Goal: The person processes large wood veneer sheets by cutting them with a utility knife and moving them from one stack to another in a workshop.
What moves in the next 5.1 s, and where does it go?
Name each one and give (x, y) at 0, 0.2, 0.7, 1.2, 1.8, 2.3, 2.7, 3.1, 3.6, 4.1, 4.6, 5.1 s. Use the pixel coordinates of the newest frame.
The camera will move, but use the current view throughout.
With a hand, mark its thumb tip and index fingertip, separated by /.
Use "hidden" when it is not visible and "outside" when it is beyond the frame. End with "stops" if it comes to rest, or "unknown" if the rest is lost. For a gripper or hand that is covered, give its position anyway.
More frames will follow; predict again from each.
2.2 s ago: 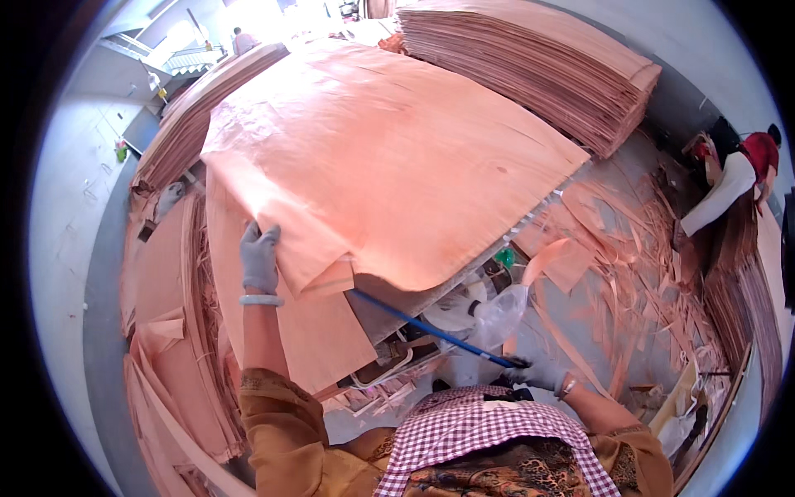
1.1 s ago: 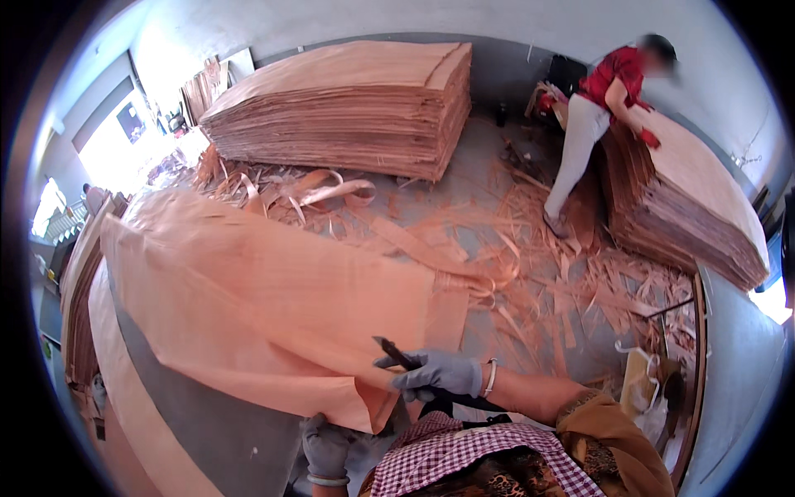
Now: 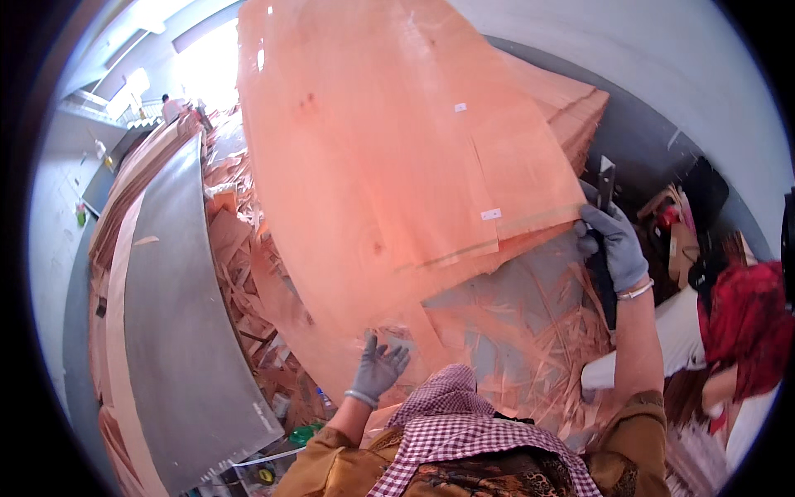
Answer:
bunch of large veneer sheets: (391, 155) (429, 127) (461, 106) (463, 99) (457, 101) (446, 99) (446, 102) (448, 109) (447, 115) (447, 121) (465, 135) (452, 101)
long blue rod: (605, 292) (626, 221) (625, 149) (612, 129) (600, 113) (598, 117) (595, 114) (596, 115) (593, 114) (593, 115) (593, 117) (571, 110)
black utility knife: (605, 186) (616, 137) (611, 105) (597, 95) (579, 90) (575, 94) (571, 92) (572, 93) (570, 93) (569, 91) (570, 92) (583, 114)
left hand: (373, 338)/(393, 341) (389, 284)/(407, 285) (423, 224)/(427, 220) (486, 162)/(478, 160) (504, 142)/(495, 140) (509, 148)/(505, 150) (496, 165)/(493, 168) (508, 172)/(507, 172) (504, 179)/(501, 181) (476, 182)/(479, 183) (465, 197)/(468, 203) (533, 152)/(519, 135)
right hand: (592, 208)/(583, 191) (605, 153)/(596, 142) (604, 113)/(598, 109) (593, 100)/(589, 97) (578, 95)/(576, 96) (575, 98)/(571, 98) (571, 97)/(572, 98) (572, 99)/(573, 100) (569, 97)/(569, 99) (568, 97)/(570, 98) (568, 98)/(564, 98) (583, 120)/(585, 122)

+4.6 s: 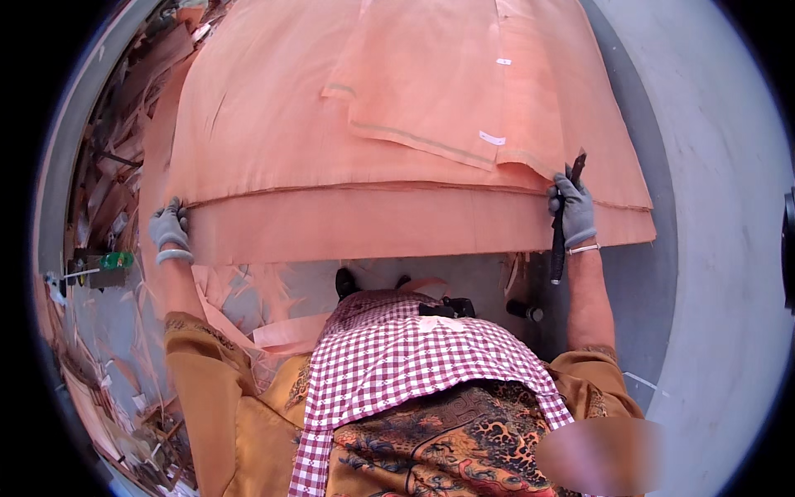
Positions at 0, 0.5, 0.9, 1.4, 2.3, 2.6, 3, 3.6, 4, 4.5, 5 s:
bunch of large veneer sheets: (391, 81) (387, 20) (406, 15) (439, 26) (446, 22) (440, 22) (463, 21) (522, 78) stops
long blue rod: (558, 248) (530, 192) (574, 190) (617, 224) (627, 216) (626, 225) (654, 224) (644, 152) (626, 150) (593, 118) (588, 111)
black utility knife: (578, 170) (531, 229) (572, 196) (610, 248) (618, 229) (619, 242) (639, 267) (645, 275) (621, 228) (604, 187) (598, 182)
left hand: (172, 195)/(170, 205) (286, 205)/(281, 161) (288, 199)/(294, 164) (280, 200)/(287, 165) (276, 199)/(285, 167) (279, 197)/(287, 167) (273, 198)/(282, 166) (274, 191)/(282, 161) (215, 193)/(215, 183) (246, 168)/(233, 160) (392, 171)/(408, 136)
right hand: (559, 175)/(557, 167) (513, 239)/(517, 245) (549, 207)/(551, 216) (593, 250)/(591, 252) (603, 235)/(601, 242) (606, 248)/(605, 254) (627, 271)/(627, 280) (638, 275)/(638, 279) (611, 232)/(602, 237) (594, 189)/(588, 198) (589, 187)/(586, 193)

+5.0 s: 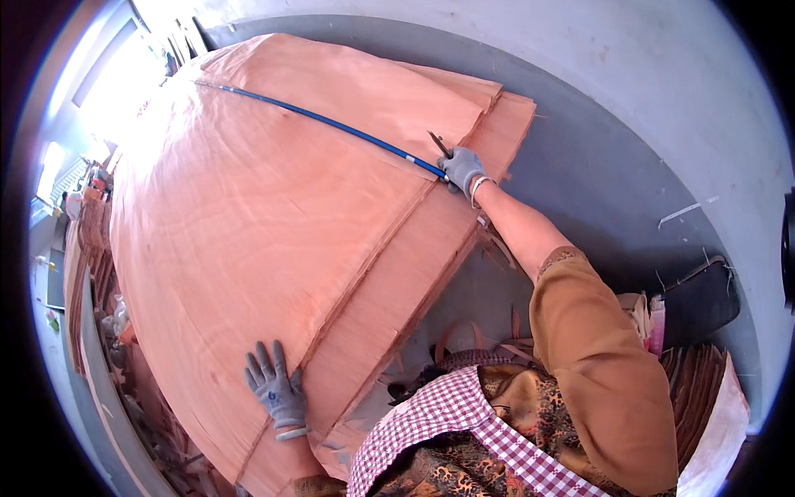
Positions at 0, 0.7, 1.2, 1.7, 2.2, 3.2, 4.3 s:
bunch of large veneer sheets: (267, 193) (269, 172) (270, 176) (280, 212) (218, 246) stops
long blue rod: (342, 128) (351, 145) (351, 145) (351, 145) (317, 157) outside outside
black utility knife: (441, 145) (494, 95) (471, 80) (484, 103) (434, 180) outside outside
left hand: (295, 372)/(273, 346) (300, 370)/(276, 347) (299, 373)/(274, 352) (301, 372)/(280, 345) (313, 372)/(285, 349) outside outside
right hand: (439, 161)/(445, 167) (482, 100)/(482, 106) (469, 93)/(468, 79) (479, 114)/(483, 109) (440, 197)/(430, 188) outside outside

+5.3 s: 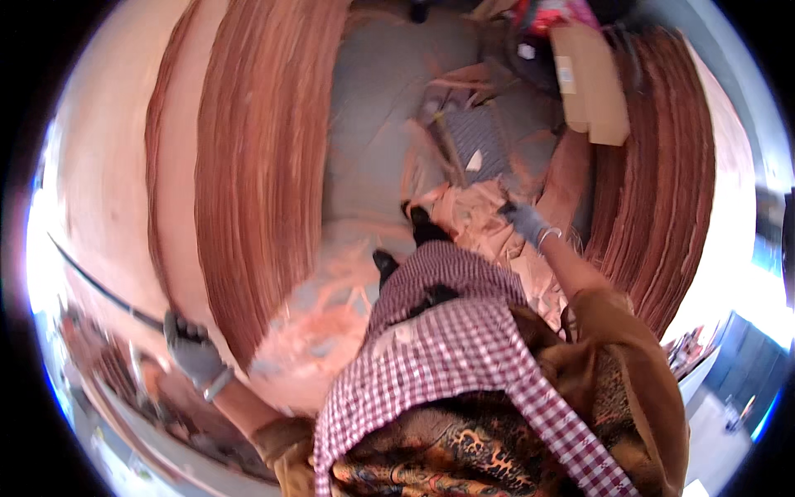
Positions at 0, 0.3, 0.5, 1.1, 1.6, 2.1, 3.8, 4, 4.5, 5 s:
long blue rod: (106, 292) (95, 231) (86, 240) hidden hidden hidden hidden hidden hidden (119, 278)
black utility knife: (506, 199) (512, 197) (534, 136) (541, 64) (516, 119) (483, 186) hidden (486, 164) (482, 179) (434, 169)
left hand: (181, 325)/(174, 311) (164, 288)/(168, 282) (173, 295)/(170, 285) (267, 218)/(261, 218) (259, 196)/(255, 197) (254, 184)/(252, 186) (239, 190)/(243, 194) (238, 186)/(243, 190) (220, 219)/(227, 222) (181, 307)/(188, 315)
right hand: (503, 217)/(497, 213) (502, 207)/(497, 207) (521, 142)/(518, 143) (523, 64)/(526, 67) (525, 63)/(529, 72) (488, 196)/(490, 198) (508, 95)/(512, 95) (488, 164)/(486, 167) (485, 189)/(486, 193) (448, 186)/(448, 188)

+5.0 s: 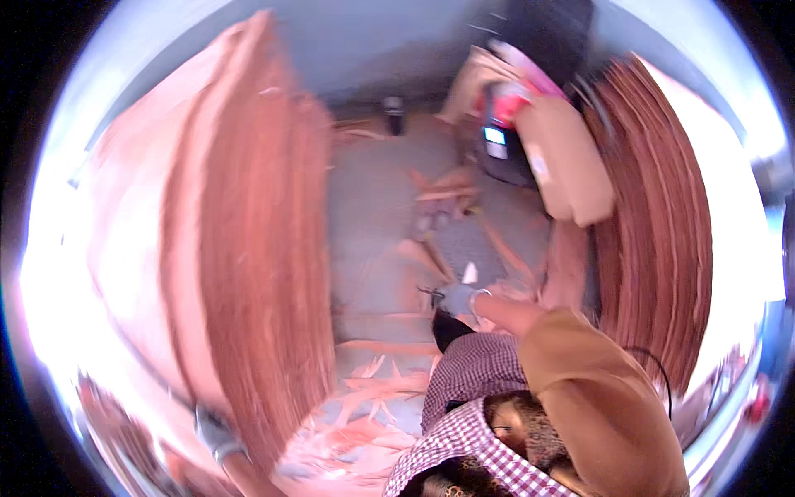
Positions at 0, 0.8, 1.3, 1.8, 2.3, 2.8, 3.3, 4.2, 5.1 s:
long blue rod: (143, 363) (301, 486) outside outside outside outside outside outside outside
black utility knife: (431, 293) outside outside outside outside outside outside outside outside
left hand: (202, 406)/(208, 414) outside outside outside outside outside outside outside outside
right hand: (445, 309)/(446, 310) outside outside outside outside outside outside outside outside

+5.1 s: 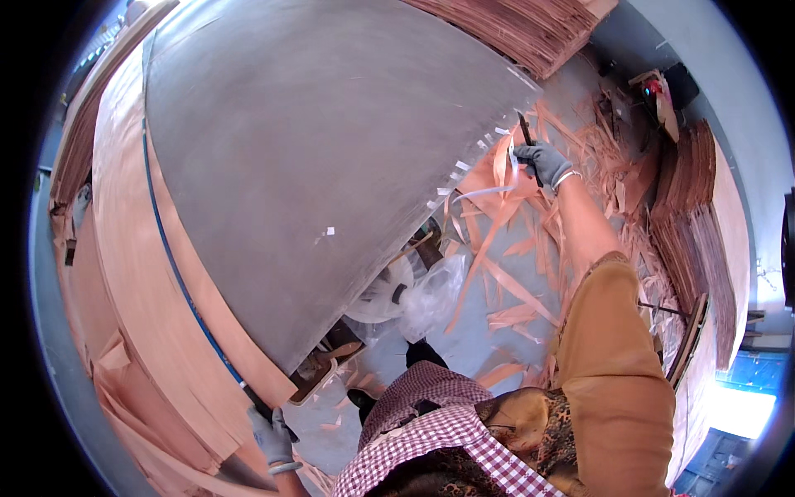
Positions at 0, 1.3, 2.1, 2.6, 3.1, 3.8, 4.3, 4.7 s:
long blue rod: (171, 261) (194, 275) stops
black utility knife: (525, 133) (530, 126) (279, 445) (232, 451) (222, 405) (231, 400) (254, 445) (182, 348)
white tape strip: (497, 188) (496, 176) (289, 455) (246, 464) (232, 425) (262, 416) (239, 390) (222, 369)
left hand: (275, 411)/(260, 406) (301, 425)/(293, 417) (296, 469)/(294, 456) (236, 464)/(241, 464) (241, 446)/(223, 438) (258, 433)/(231, 421) (261, 431)/(238, 419) (216, 420)/(200, 402)
right hand: (520, 147)/(516, 152) (516, 132)/(510, 138) (298, 461)/(289, 451) (246, 466)/(241, 459) (235, 415)/(232, 405) (243, 408)/(241, 400) (256, 449)/(256, 441) (194, 363)/(196, 358)

